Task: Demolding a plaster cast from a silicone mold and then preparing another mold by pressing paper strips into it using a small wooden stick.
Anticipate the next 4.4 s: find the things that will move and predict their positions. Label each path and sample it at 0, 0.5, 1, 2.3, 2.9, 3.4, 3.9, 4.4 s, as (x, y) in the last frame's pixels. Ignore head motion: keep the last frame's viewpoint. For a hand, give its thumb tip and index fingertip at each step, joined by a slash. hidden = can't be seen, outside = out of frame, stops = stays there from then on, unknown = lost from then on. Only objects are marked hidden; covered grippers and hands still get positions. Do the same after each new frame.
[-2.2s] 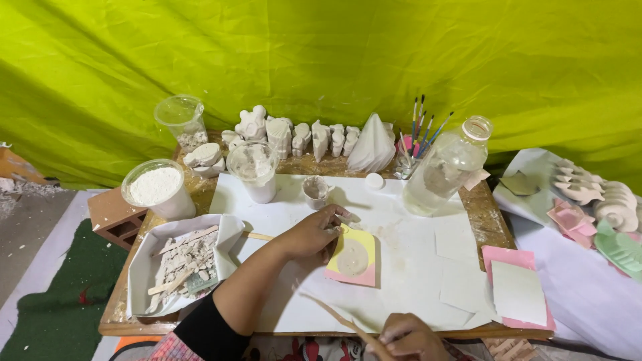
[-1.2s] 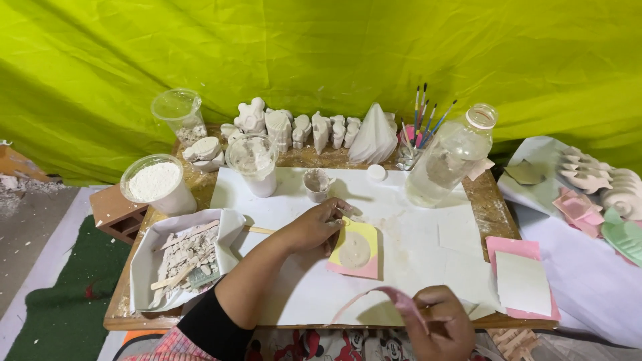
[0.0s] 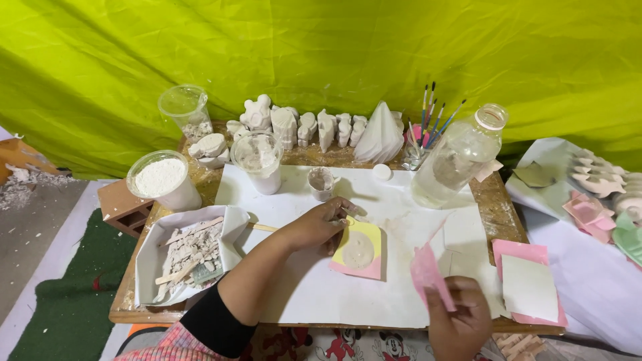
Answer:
pink paper sheet: (427, 267) (425, 268) (417, 265) (384, 292) (420, 258) (420, 252) (418, 254) (425, 253)
right hand: (426, 293)/(440, 299) (423, 290)/(440, 299) (421, 290)/(436, 303) (408, 301)/(422, 304) (432, 285)/(448, 291) (428, 284)/(443, 290) (424, 292)/(441, 295) (428, 285)/(446, 292)

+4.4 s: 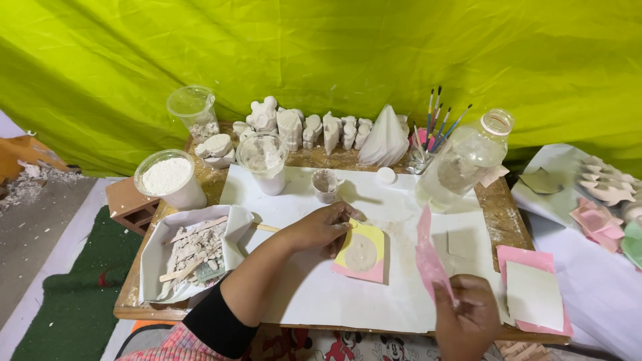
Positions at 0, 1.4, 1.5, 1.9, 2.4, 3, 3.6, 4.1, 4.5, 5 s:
pink paper sheet: (429, 257) (416, 266) (374, 294) (393, 264) (388, 278) (370, 293) (422, 256) (414, 253) (414, 261) (433, 254)
left hand: (346, 226)/(355, 222) (345, 227)/(356, 221) (345, 227)/(356, 222) (345, 226)/(355, 221) (344, 227)/(355, 221) (345, 227)/(355, 221) (344, 227)/(354, 222) (343, 227)/(356, 221) (341, 233)/(348, 213) (324, 279)/(327, 250)
right hand: (432, 289)/(450, 298) (423, 298)/(439, 306) (404, 322)/(420, 325) (402, 312)/(414, 311) (404, 309)/(419, 306) (411, 306)/(425, 304) (433, 290)/(449, 292) (422, 294)/(438, 297) (429, 293)/(446, 293) (447, 286)/(464, 285)

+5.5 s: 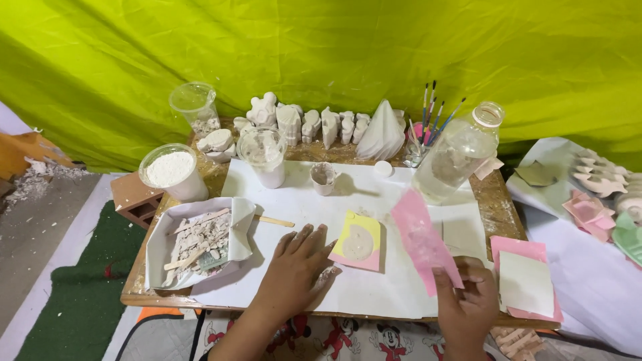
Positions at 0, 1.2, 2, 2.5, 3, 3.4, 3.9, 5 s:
pink paper sheet: (423, 239) (385, 280) (391, 290) (392, 292) (415, 273) (381, 285) (421, 268) (429, 265)
left hand: (337, 271)/(333, 244) (333, 273)/(332, 243) (334, 272)/(330, 247) (334, 271)/(331, 247) (333, 270)/(331, 245) (334, 271)/(330, 245) (336, 272)/(332, 249) (339, 296)/(341, 280)
right hand: (433, 274)/(448, 274) (416, 287)/(428, 285) (411, 303)/(426, 303) (421, 301)/(433, 303) (433, 288)/(449, 287) (418, 293)/(429, 292) (429, 278)/(446, 282) (441, 287)/(461, 288)

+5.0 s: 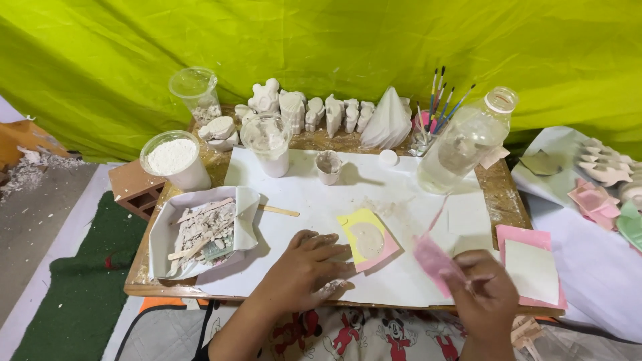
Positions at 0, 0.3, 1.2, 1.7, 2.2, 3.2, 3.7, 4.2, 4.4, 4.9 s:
pink paper sheet: (434, 256) (449, 233) (440, 234) (432, 239) (402, 263) (414, 254) (435, 235) (412, 223) (411, 236) (423, 226)
yellow and pink silicone mold with plaster: (368, 240) (368, 240) (368, 240) (368, 240) (368, 240) (368, 240) (369, 237) (365, 231) (360, 223) (358, 221)
left hand: (346, 288)/(347, 271) (343, 288)/(347, 273) (342, 282)/(345, 269) (342, 282)/(345, 270) (342, 280)/(344, 268) (343, 276)/(344, 248) (341, 229)/(337, 226) (346, 212)/(341, 218) (345, 205)/(341, 211) (344, 201)/(337, 211)
right hand: (446, 278)/(467, 279) (463, 264)/(484, 267) (459, 267)/(479, 269) (450, 273)/(470, 279) (427, 282)/(445, 282) (438, 265)/(456, 266) (455, 251)/(472, 252) (435, 249)/(451, 249) (438, 243)/(456, 237) (439, 239)/(453, 238)

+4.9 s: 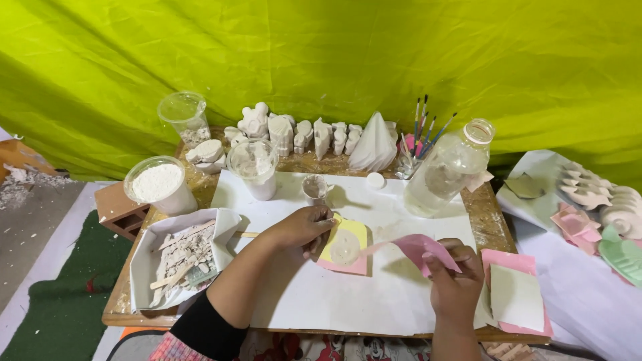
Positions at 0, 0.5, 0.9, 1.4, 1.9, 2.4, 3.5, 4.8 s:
pink paper sheet: (411, 249) (415, 232) (420, 241) (388, 262) (368, 278) (372, 284) (408, 275) (408, 247)
left hand: (333, 223)/(326, 233) (335, 223)/(328, 231) (334, 223)/(331, 231) (334, 224)/(330, 233) (332, 223)/(335, 227) (333, 226)/(341, 223) (335, 233)/(348, 226) (335, 228)/(339, 225)
right hand: (428, 263)/(442, 262) (429, 267)/(446, 266) (429, 269)/(444, 270) (409, 286)/(425, 286) (400, 295)/(415, 294) (403, 295)/(413, 294) (423, 284)/(443, 285) (417, 276)/(436, 282)

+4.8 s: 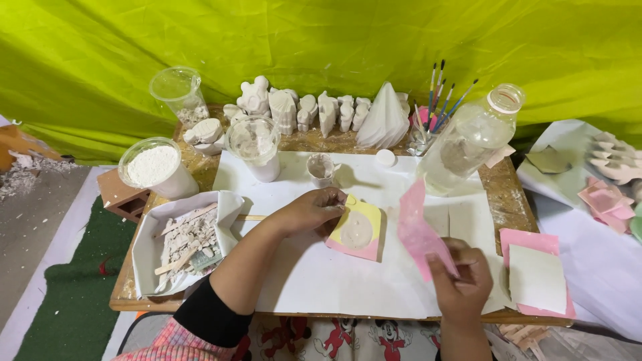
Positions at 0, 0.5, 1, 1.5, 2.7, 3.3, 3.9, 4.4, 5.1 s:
pink paper sheet: (419, 231) (440, 232) (426, 237) (396, 259) (412, 234) (423, 228) (429, 229) stops
small white paper sheet: (537, 279) (537, 279) (537, 279) (537, 279) (537, 279) (537, 279) (542, 263) (541, 270) (377, 215)
right hand: (429, 262)/(449, 269) (455, 263)/(474, 266) (442, 270)/(468, 266) (424, 285)/(443, 283) (430, 266)/(451, 274) (421, 272)/(415, 232) (519, 278)/(539, 267) (556, 271)/(557, 271) (386, 220)/(388, 216)

